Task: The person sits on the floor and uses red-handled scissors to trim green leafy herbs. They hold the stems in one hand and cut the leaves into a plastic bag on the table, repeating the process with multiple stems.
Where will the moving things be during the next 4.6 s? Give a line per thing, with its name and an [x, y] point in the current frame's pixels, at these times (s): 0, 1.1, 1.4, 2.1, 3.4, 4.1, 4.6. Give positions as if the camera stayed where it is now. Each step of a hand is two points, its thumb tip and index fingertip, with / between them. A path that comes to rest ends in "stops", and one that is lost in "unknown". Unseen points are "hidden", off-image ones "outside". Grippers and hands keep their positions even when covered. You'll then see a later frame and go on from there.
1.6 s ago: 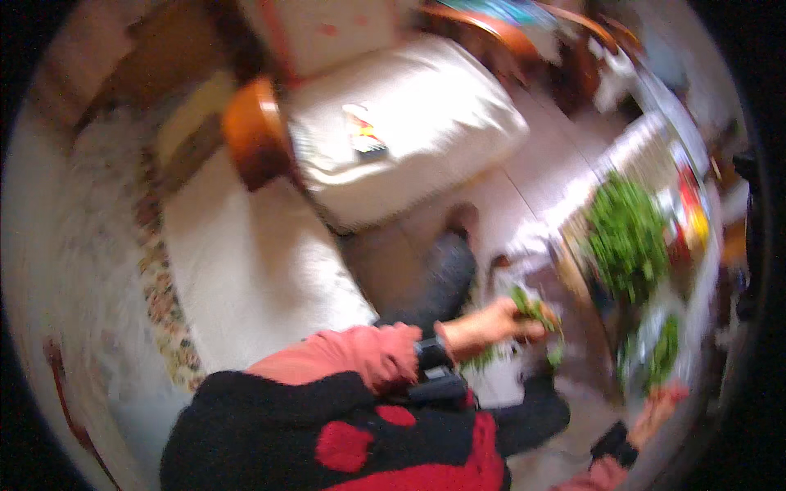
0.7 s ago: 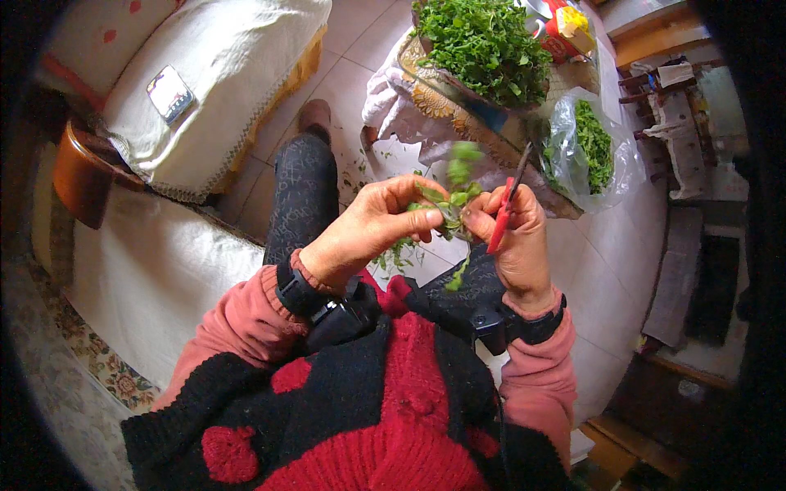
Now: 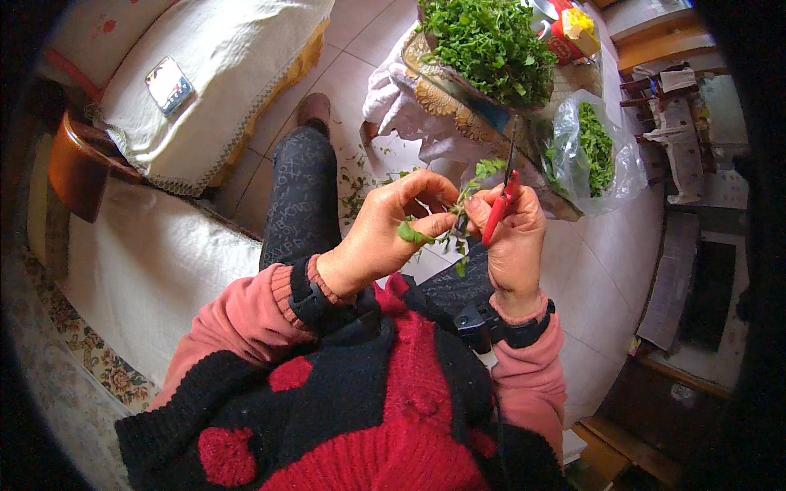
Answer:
red-handled scissors: [506, 194] [482, 253] [483, 256] [475, 278] [532, 219] [506, 222] [497, 220]
left hand: [458, 224]/[455, 203] [443, 216]/[448, 208] [445, 219]/[449, 212] [447, 226]/[447, 223] stops
right hand: [473, 202]/[487, 193] [475, 277]/[504, 280] [472, 281]/[503, 283] [455, 300]/[481, 302] [482, 233]/[502, 228] [467, 236]/[489, 229] [460, 227]/[480, 221]

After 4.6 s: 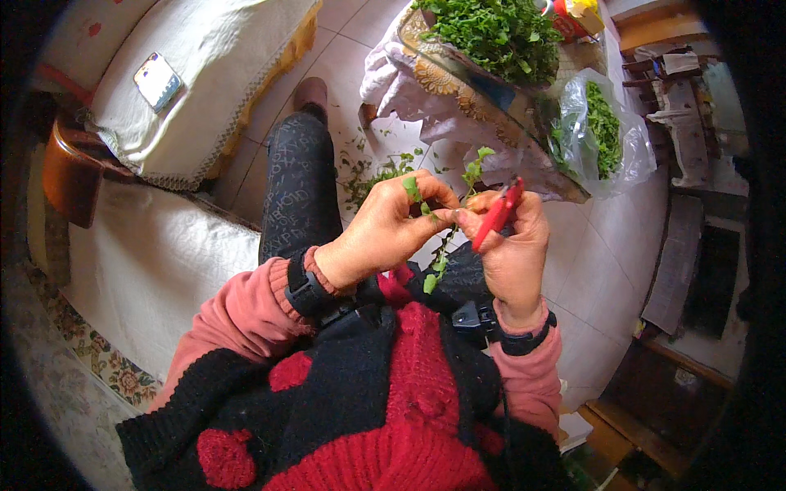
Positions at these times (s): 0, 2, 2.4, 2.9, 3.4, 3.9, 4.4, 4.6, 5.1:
red-handled scissors: [505, 205] [539, 192] [544, 189] [540, 192] [512, 178] [547, 156] [620, 95] [632, 52] outside
thin leafy herb sprig: [452, 217] [452, 204] [458, 207] [439, 187] [460, 198] [491, 182] [572, 110] [602, 47] hidden
left hand: [453, 218]/[450, 211] [446, 205]/[449, 202] [455, 213]/[454, 212] [432, 179]/[438, 177] [451, 189]/[457, 191] [432, 167]/[442, 171] [417, 164]/[422, 165] [410, 160]/[416, 160] [394, 145]/[400, 145]
right hand: [466, 213]/[487, 206] [486, 208]/[515, 198] [491, 201]/[519, 196] [506, 198]/[519, 194] [483, 193]/[493, 173] [509, 178]/[520, 165] [599, 108]/[584, 93] [603, 44]/[604, 37] [476, 9]/outside

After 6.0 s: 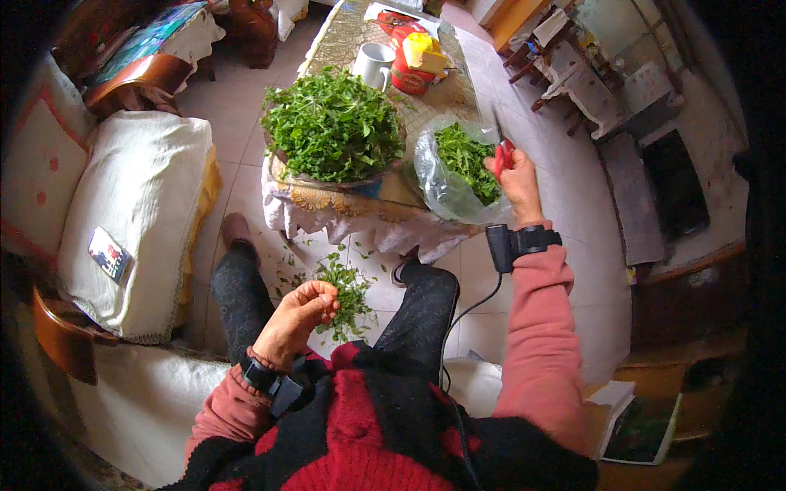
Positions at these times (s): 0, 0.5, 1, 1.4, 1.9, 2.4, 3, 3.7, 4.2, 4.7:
red-handled scissors: [504, 149] [474, 161] [548, 144] [567, 141] [446, 183] [405, 236] [379, 278] [392, 321] [394, 324] [398, 296]
broad-leaved herb sprig: hidden hidden [517, 147] [518, 152] [352, 270] [334, 321] [346, 314] [342, 321] [347, 326] [355, 338]
left hand: [328, 295]/[332, 293] [327, 292]/[332, 290] [331, 291]/[334, 289] [333, 278]/[340, 268] [339, 298]/[338, 238] [339, 312]/[351, 298] [347, 309]/[355, 300] [339, 307]/[349, 303] [345, 311]/[354, 310] [360, 330]/[366, 327]
right hand: [483, 156]/[492, 155] [472, 176]/[477, 176] [521, 147]/[526, 147] [529, 145]/[530, 139] [407, 206]/[398, 197] [384, 251]/[382, 257] [358, 297]/[367, 280] [398, 339]/[405, 325] [394, 343]/[412, 339] [368, 321]/[378, 310]

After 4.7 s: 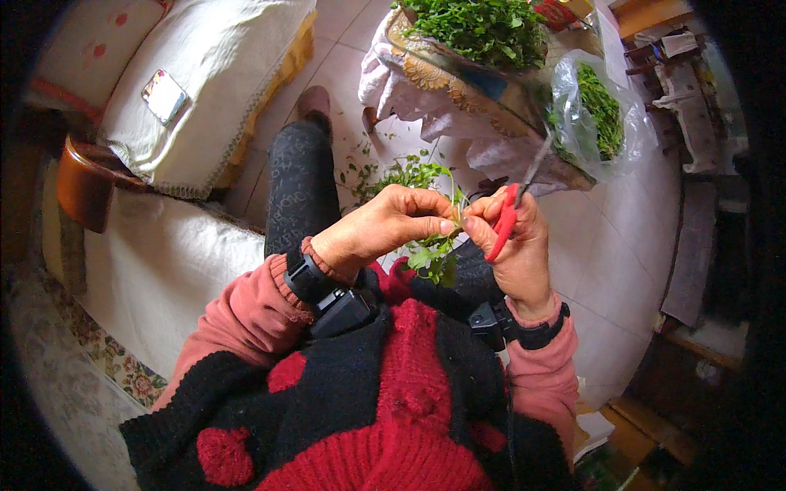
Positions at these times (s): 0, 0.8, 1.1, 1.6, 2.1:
red-handled scissors: [513, 205] [502, 198] [509, 197] [518, 204] [497, 197]
left hand: [454, 230]/[458, 230] [452, 219]/[451, 213] [453, 224]/[451, 221] [442, 204]/[453, 208] [447, 208]/[453, 205]

